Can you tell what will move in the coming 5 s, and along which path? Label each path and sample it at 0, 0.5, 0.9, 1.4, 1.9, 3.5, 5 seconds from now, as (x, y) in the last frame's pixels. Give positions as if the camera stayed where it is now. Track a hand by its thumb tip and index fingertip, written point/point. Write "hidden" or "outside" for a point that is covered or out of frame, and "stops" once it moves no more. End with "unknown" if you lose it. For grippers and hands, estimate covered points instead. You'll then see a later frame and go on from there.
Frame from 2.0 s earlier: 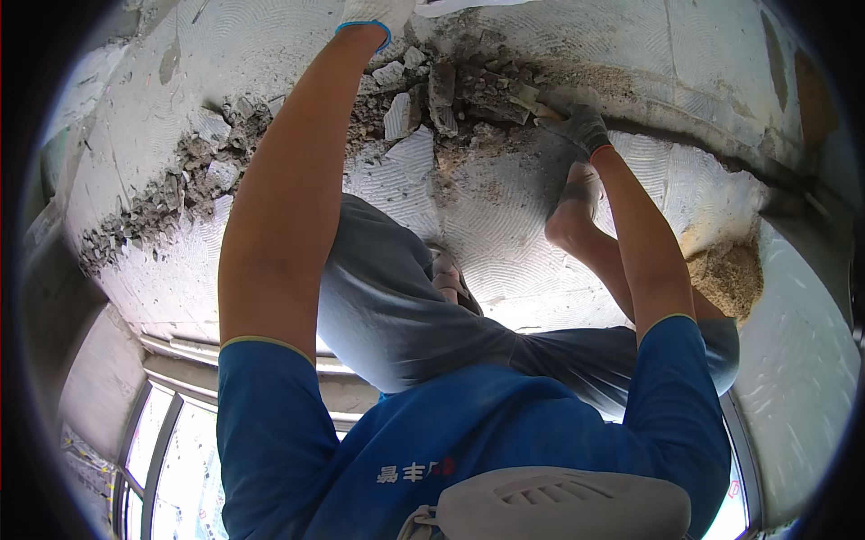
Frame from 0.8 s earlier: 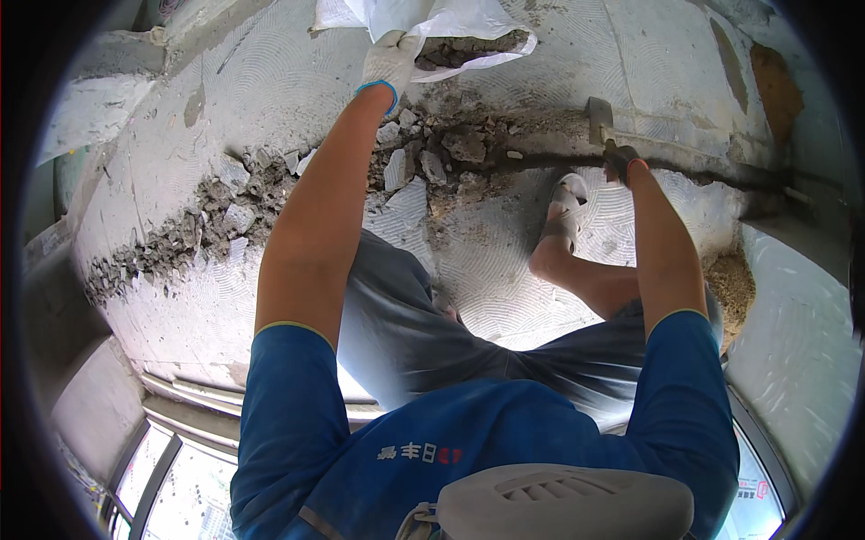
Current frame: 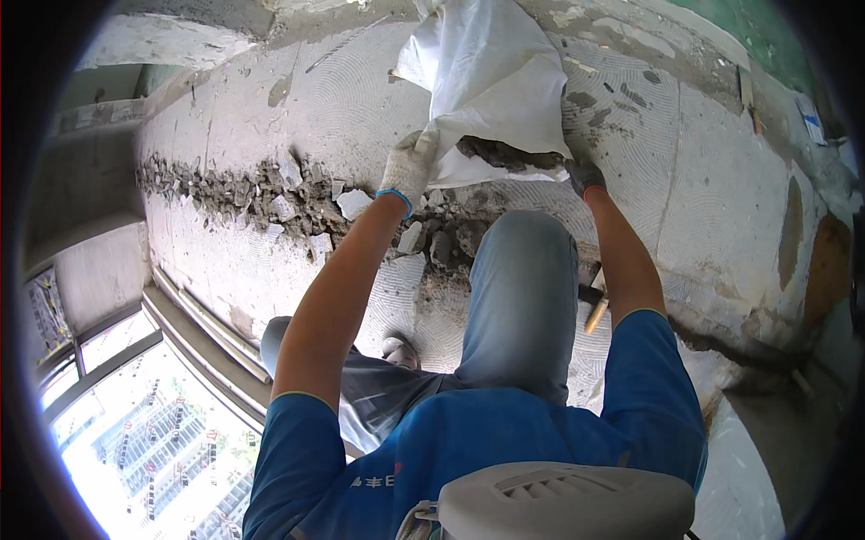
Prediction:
white woven sack: (489, 88) (441, 64) (397, 25) (422, 53) (408, 109) (383, 214) (406, 201)
trowel with wooden handle: (597, 300) hidden hidden hidden hidden (633, 258) (541, 252)
left hand: (433, 131)/(441, 140) (361, 26)/(355, 34) outside (339, 59)/(273, 63) (354, 167)/(359, 167) (303, 155)/(312, 89) (377, 154)/(382, 147)
right hand: (565, 157)/(575, 164) (529, 38)/(534, 59) (564, 9)/(568, 33) (566, 105)/(574, 133) (497, 76)/(515, 50) (608, 282)/(615, 289) (537, 271)/(543, 255)

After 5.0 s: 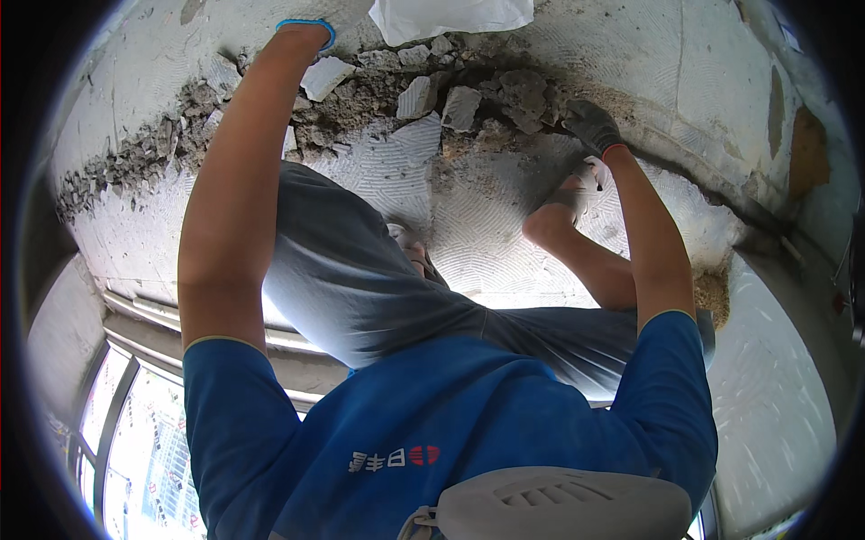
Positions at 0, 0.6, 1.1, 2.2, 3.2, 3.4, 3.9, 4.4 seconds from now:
white woven sack: (453, 16) (431, 7) (455, 14) (456, 0) (456, 16) (450, 14) (437, 6) (471, 16)
trowel with wooden handle: (554, 108) outside (585, 117) (529, 81) (488, 98) (514, 110) (481, 37) (466, 97)
right hand: (565, 124)/(565, 108) (543, 4)/(562, 18) (622, 138)/(625, 136) (540, 88)/(540, 74) (498, 107)/(498, 92) (526, 116)/(525, 100) (538, 47)/(543, 48) (485, 105)/(484, 91)

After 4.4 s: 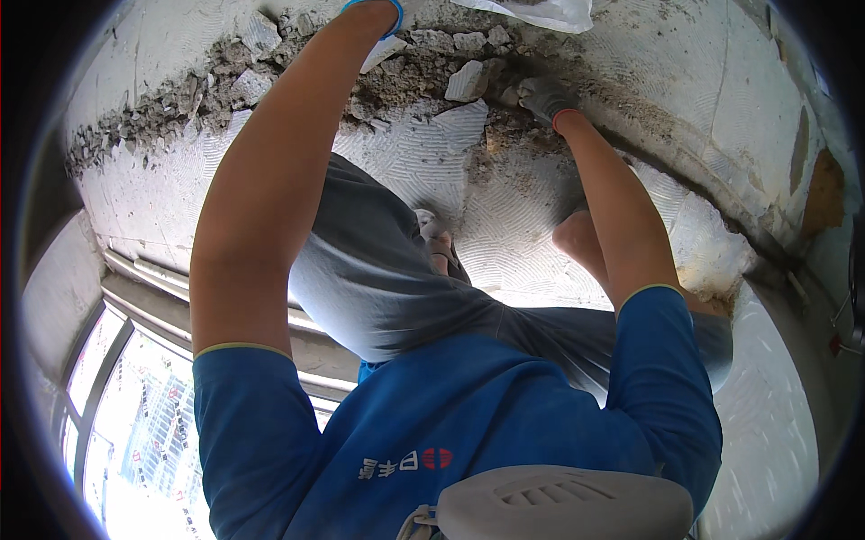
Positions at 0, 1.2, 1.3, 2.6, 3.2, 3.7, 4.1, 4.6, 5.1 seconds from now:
white woven sack: (534, 12) (523, 12) (523, 15) (480, 7) (531, 22) (521, 10) outside outside outside
trowel with wooden handle: (503, 92) (606, 108) (614, 113) (525, 27) (477, 157) (474, 128) (512, 97) (639, 89) (547, 65)
right hand: (521, 102)/(520, 88) (630, 128)/(633, 124) (637, 142)/(641, 137) (529, 55)/(535, 67) (493, 175)/(500, 166) (478, 152)/(488, 142) (524, 111)/(528, 119) (624, 122)/(626, 123) (538, 97)/(550, 82)

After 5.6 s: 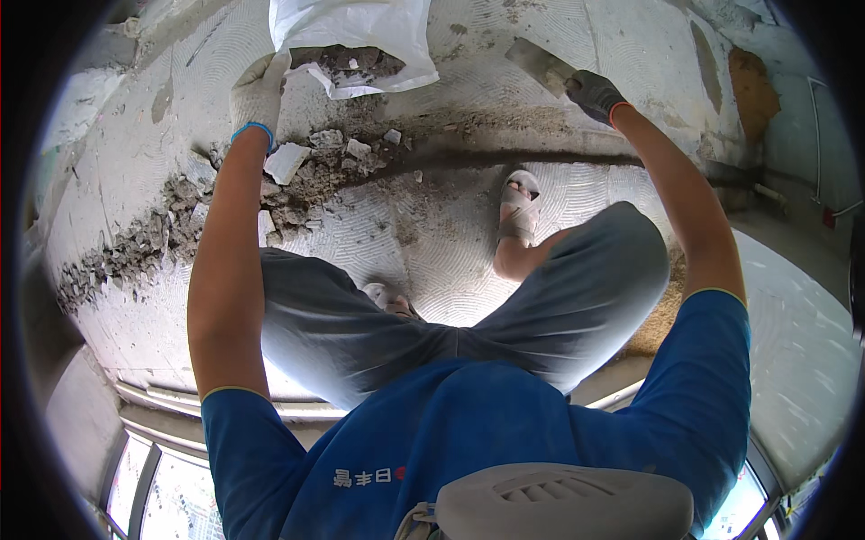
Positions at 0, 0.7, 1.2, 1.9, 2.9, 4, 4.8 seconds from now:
white woven sack: (354, 40) (354, 32) (349, 27) (328, 49) (340, 49) (352, 121) (352, 121)
trowel with wooden handle: (543, 67) (501, 44) (554, 8) (449, 43) (485, 120) (489, 141) (484, 141)
left hand: (285, 57)/(282, 59) (236, 76)/(237, 77) (223, 81)/(223, 78) (203, 82)/(205, 78) (220, 93)/(222, 90) (194, 145)/(244, 105) (186, 148)/(203, 131)
right hand: (569, 86)/(571, 86) (523, 65)/(523, 55) (562, 32)/(569, 28) (480, 59)/(478, 48) (512, 154)/(515, 145) (528, 164)/(527, 158) (505, 150)/(509, 145)

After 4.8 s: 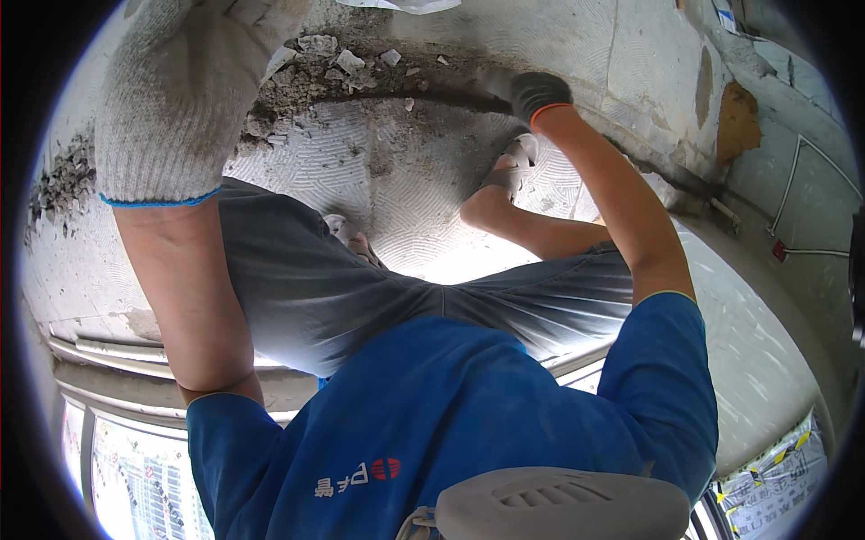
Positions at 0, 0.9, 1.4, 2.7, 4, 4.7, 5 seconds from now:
trowel with wooden handle: (496, 84) (486, 70) (449, 69) (467, 72) (501, 67) (367, 65) (394, 68)
right hand: (517, 98)/(519, 95) (512, 73)/(515, 72) (475, 73)/(479, 66) (473, 100)/(490, 94) (529, 78)/(539, 68) (377, 80)/(386, 74) (400, 79)/(406, 71)

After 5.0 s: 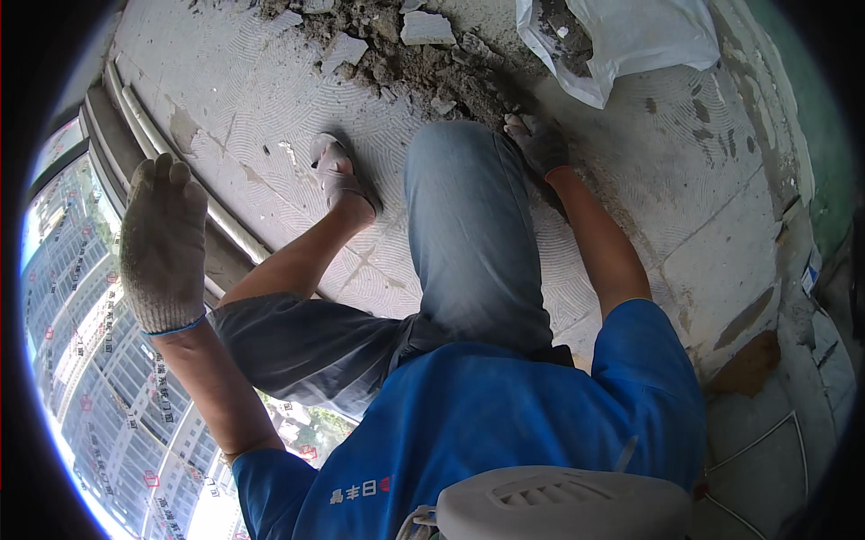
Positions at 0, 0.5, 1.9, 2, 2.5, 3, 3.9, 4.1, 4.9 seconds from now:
trowel with wooden handle: (511, 115) (584, 39) (507, 102) (508, 104) (541, 115) (459, 79) (527, 93) (585, 39) (477, 87)
left hand: (138, 193)/(155, 158) (134, 146)/(169, 97) (128, 189)/(155, 138) (122, 196)/(147, 145) (112, 191)/(139, 140) (129, 208)/(150, 162) (117, 217)/(137, 160) (119, 212)/(143, 151) (134, 226)/(157, 176)
right hand: (507, 127)/(519, 124) (596, 68)/(593, 81) (500, 113)/(513, 103) (504, 114)/(519, 111) (573, 148)/(584, 139) (463, 84)/(478, 79) (535, 114)/(541, 121) (602, 78)/(598, 88) (479, 102)/(493, 98)

